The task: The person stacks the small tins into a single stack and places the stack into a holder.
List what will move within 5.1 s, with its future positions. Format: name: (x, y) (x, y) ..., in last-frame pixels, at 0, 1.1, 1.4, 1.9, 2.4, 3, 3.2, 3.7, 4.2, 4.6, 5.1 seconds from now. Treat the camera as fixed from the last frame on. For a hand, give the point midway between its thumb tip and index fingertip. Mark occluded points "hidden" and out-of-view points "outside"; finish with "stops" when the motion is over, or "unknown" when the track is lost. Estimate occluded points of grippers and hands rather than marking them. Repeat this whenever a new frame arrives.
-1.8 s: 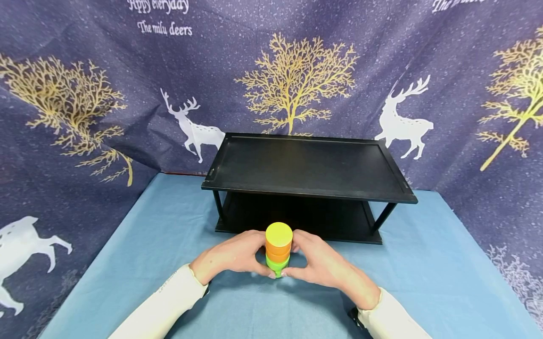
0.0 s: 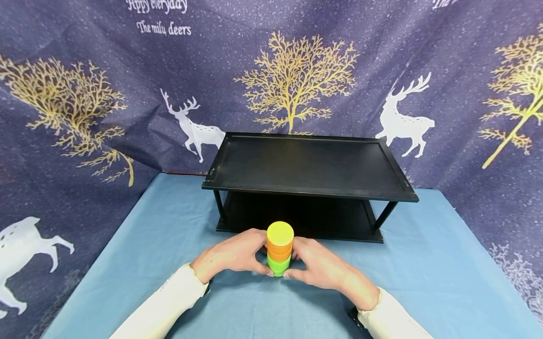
stack of green and orange tins with yellow top: (279, 249) (283, 246) (283, 244) (284, 241) (288, 237) (292, 230) (294, 229) (295, 224) (294, 220) (295, 213) (301, 199)
left hand: (278, 265) (279, 263) (280, 262) (282, 259) (283, 257) (285, 254) (285, 253) (287, 250) (286, 246) (288, 239) (292, 227)
right hand: (279, 265) (280, 263) (280, 261) (281, 259) (284, 256) (289, 251) (290, 251) (290, 247) (290, 244) (292, 237) (299, 226)

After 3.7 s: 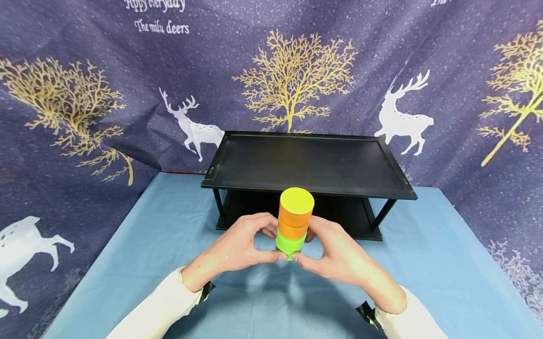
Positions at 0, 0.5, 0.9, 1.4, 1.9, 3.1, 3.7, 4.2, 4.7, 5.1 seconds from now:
stack of green and orange tins with yellow top: (294, 222) (292, 219) (294, 213) (299, 199) (301, 184) (304, 154) (307, 146) (309, 142) (307, 143) (305, 144)
left hand: (286, 248) (285, 244) (287, 238) (291, 225) (293, 213) (298, 183) (298, 172) (299, 167) stops
right hand: (289, 245) (289, 242) (291, 235) (298, 224) (301, 212) (305, 183) (308, 173) (308, 170) stops

